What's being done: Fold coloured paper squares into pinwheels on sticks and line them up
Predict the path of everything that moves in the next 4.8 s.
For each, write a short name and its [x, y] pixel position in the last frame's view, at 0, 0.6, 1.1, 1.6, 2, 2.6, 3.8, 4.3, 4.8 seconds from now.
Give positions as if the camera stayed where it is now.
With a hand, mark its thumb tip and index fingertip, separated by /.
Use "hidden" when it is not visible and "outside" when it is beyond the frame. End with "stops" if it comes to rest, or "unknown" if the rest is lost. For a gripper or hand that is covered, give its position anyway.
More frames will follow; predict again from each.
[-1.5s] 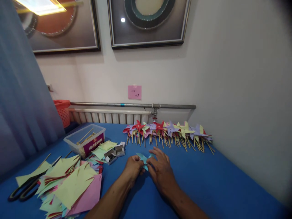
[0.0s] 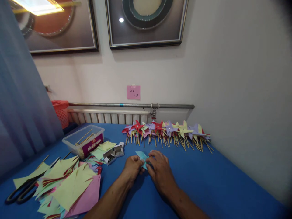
light blue paper pinwheel: [143, 159] [148, 163] [148, 161] [147, 164] [150, 165] [149, 165] [148, 164] [147, 164] [149, 162]
left hand: [147, 160]/[142, 162] [148, 160]/[143, 164] [144, 158]/[142, 160] [141, 157]/[146, 156] [144, 160]/[147, 161] [142, 159]/[147, 160] [148, 161]/[143, 162] [146, 160]/[142, 162] [109, 156]/[110, 157]
right hand: [149, 164]/[145, 162] [146, 161]/[148, 156] [148, 160]/[149, 156] [143, 165]/[145, 162] [145, 162]/[146, 159] [146, 160]/[148, 158] [146, 160]/[145, 158] [146, 160]/[145, 161] [148, 159]/[148, 162]

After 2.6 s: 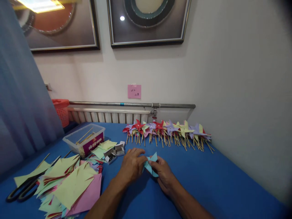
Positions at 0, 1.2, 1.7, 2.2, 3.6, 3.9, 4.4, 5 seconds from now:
left hand: [143, 158]/[148, 159] [149, 160]/[144, 161] [147, 159]/[143, 161] [109, 155]/[110, 156] [130, 156]/[131, 159] [135, 160]/[138, 160] [149, 162]/[149, 162] [147, 160]/[148, 163]

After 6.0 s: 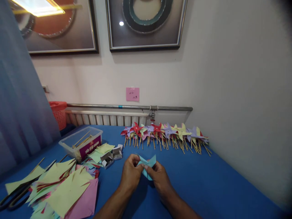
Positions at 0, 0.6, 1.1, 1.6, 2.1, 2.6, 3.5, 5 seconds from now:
left hand: [144, 164]/[141, 162] [144, 161]/[140, 160] [146, 167]/[143, 164] [96, 132]/[97, 132] unknown

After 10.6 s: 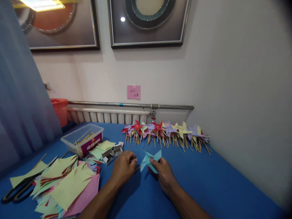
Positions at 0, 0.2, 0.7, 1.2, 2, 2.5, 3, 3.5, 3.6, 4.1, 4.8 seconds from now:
light blue paper pinwheel: [150, 161] [150, 163] [149, 163] [149, 164] [146, 168] [145, 170] [150, 162] stops
left hand: [135, 161]/[136, 163] [142, 162]/[145, 164] [142, 162]/[145, 164] [142, 163]/[145, 166] [142, 166]/[142, 169] [142, 168]/[141, 169] [139, 171]/[141, 174] [136, 164]/[137, 165] [136, 163]/[137, 164] [139, 159]/[137, 157] [143, 167]/[146, 170]
right hand: [149, 157]/[150, 157] [147, 159]/[148, 157] [145, 161]/[144, 158] [145, 162]/[144, 159] [143, 165]/[142, 164] [142, 165]/[142, 165] [148, 158]/[149, 161] [147, 158]/[148, 160] stops

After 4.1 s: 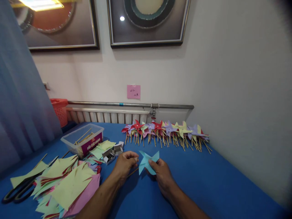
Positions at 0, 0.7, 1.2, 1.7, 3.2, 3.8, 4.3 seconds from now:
left hand: [139, 158]/[138, 157] [143, 167]/[147, 169] [139, 165]/[141, 169] [139, 166]/[140, 169] [139, 161]/[139, 161] [142, 162]/[145, 164] [143, 163]/[147, 165]
right hand: [148, 158]/[148, 160] [147, 159]/[147, 159] [145, 161]/[143, 160] [143, 163]/[143, 163] [146, 159]/[147, 159] stops

